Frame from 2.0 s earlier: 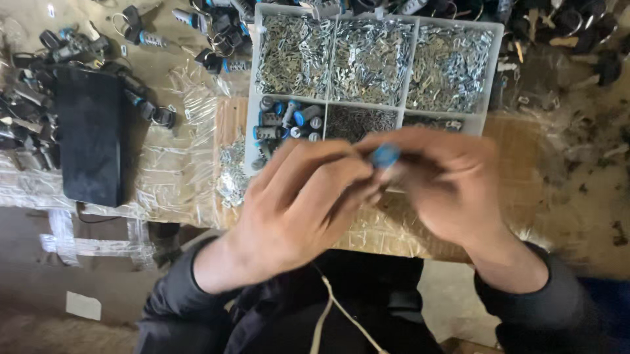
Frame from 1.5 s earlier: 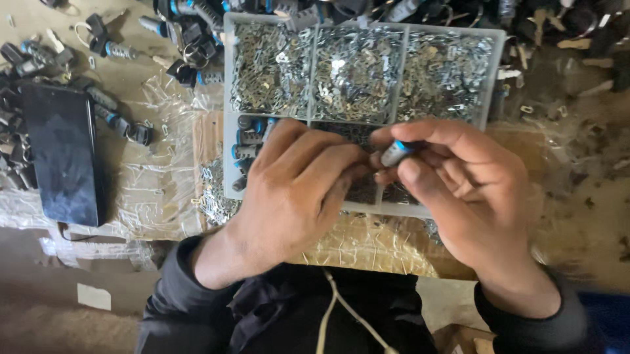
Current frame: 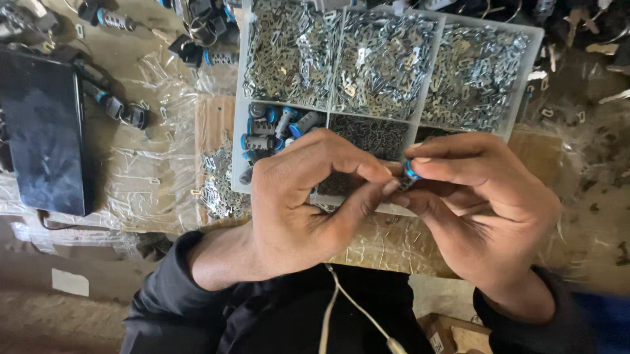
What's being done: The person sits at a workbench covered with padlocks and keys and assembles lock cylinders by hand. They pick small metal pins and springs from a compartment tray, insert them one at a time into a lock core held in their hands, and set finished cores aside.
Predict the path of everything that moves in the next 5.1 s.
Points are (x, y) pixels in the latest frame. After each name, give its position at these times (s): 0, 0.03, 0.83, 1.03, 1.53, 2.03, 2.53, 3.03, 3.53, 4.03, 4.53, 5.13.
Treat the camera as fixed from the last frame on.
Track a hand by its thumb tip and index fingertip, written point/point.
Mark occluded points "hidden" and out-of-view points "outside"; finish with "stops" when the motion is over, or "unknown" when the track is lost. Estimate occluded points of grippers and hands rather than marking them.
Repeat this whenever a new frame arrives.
grey lock core with blue cap: (408, 174) (407, 175) (406, 177) (406, 175) (413, 174) (408, 184) (419, 164) (415, 174) (407, 181) (415, 165) (408, 183) (416, 166)
left hand: (380, 188)/(375, 177) (380, 188)/(374, 179) (385, 190)/(369, 173) (379, 171)/(371, 160) (383, 173)/(365, 127) (392, 187)/(375, 158) (379, 166)/(386, 148) (383, 182)/(382, 165) (385, 191)/(385, 174) (371, 176)/(386, 158) (388, 183)/(359, 159) (373, 166)/(380, 153)
right hand: (407, 190)/(418, 162) (405, 190)/(417, 163) (405, 189)/(419, 171) (406, 185)/(420, 160) (413, 187)/(429, 156) (402, 190)/(424, 173) (415, 174)/(432, 143) (413, 183)/(428, 157) (401, 189)/(418, 170) (408, 178)/(427, 148) (407, 189)/(428, 172) (414, 180)/(435, 148)

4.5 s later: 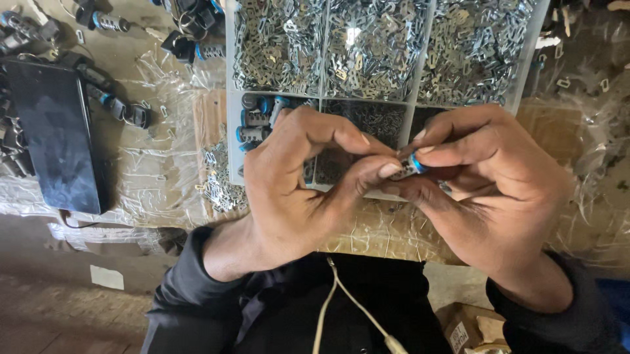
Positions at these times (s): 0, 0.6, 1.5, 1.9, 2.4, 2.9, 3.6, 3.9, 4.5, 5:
grey lock core with blue cap: (409, 166) (417, 148) (415, 155) (413, 157) (419, 152) (409, 163) (415, 163) (415, 170) (419, 152) (416, 158)
left hand: (386, 167)/(354, 144) (372, 151)/(377, 136) (374, 148)/(369, 134) (382, 167)/(372, 145) (377, 152)/(379, 134) (383, 146)/(373, 127) (388, 166)/(385, 143) (388, 173)/(365, 147) (375, 151)/(375, 133) (385, 174)/(381, 160)
right hand: (408, 173)/(429, 153) (416, 163)/(436, 128) (411, 165)/(429, 135) (410, 169)/(426, 140) (419, 165)/(437, 132) (407, 176)/(430, 147) (412, 169)/(432, 143) (409, 176)/(434, 156) (416, 165)/(440, 139) (411, 164)/(428, 142)

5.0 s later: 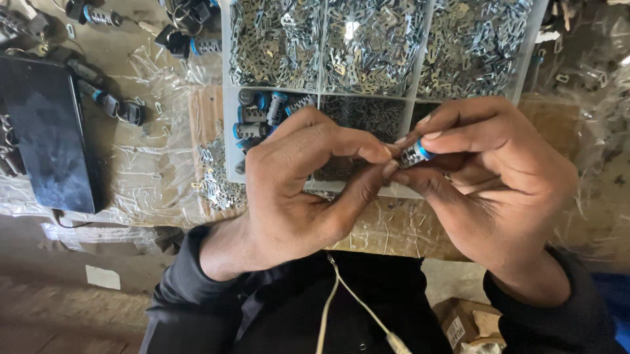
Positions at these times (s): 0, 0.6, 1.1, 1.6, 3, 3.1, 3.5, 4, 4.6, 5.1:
grey lock core with blue cap: (414, 153) (398, 169) (348, 205) (502, 261) (431, 280) (431, 277) (464, 267) (564, 289) (507, 281) (390, 284)
black-headed keys on a ring: hidden hidden hidden hidden hidden outside (240, 253) (555, 238) (491, 234) (491, 234)
left hand: (384, 170)/(380, 155) (361, 185)/(367, 176) (319, 165)/(309, 150) (321, 197)/(323, 178) unknown
right hand: (410, 160)/(428, 137) (392, 173)/(410, 160) (354, 211)/(360, 202) (471, 272)/(523, 246) (419, 290)/(447, 274) (419, 289)/(445, 273) (452, 281)/(484, 263) (565, 305)/(605, 295) (484, 298)/(533, 277) (387, 305)/(396, 274)

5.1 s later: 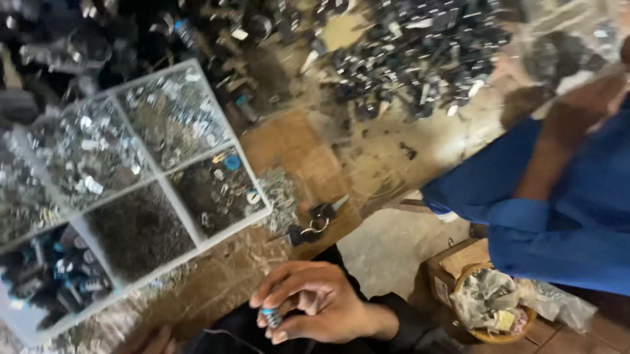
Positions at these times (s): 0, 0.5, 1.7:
grey lock core with blue cap: (272, 316) hidden (217, 337)
left hand: (189, 315)/(191, 296) (157, 306)/(154, 293) (126, 281)/(115, 275)
right hand: (281, 335)/(269, 304) outside/(205, 347) (238, 341)/(227, 327)

